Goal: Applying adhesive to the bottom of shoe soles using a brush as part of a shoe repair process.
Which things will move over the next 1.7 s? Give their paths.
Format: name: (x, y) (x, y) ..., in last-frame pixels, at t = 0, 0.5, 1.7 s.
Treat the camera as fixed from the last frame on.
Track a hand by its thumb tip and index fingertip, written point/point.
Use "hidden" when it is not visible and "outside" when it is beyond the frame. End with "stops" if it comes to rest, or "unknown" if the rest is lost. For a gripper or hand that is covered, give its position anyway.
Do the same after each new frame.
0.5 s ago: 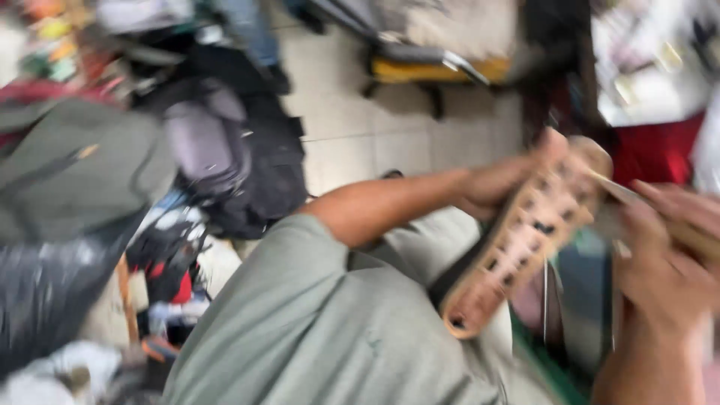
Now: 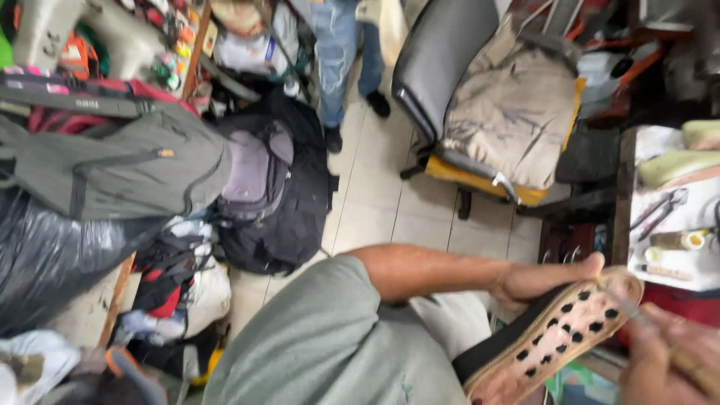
black shoe with perforated tan sole: (554, 341) (531, 290) outside
wooden-handled glue brush: (678, 353) (640, 317) outside
left hand: (595, 256)/(608, 327) (563, 210)/(587, 287) (610, 345)/outside
right hand: (669, 315)/(671, 311) (612, 285)/(617, 322) outside

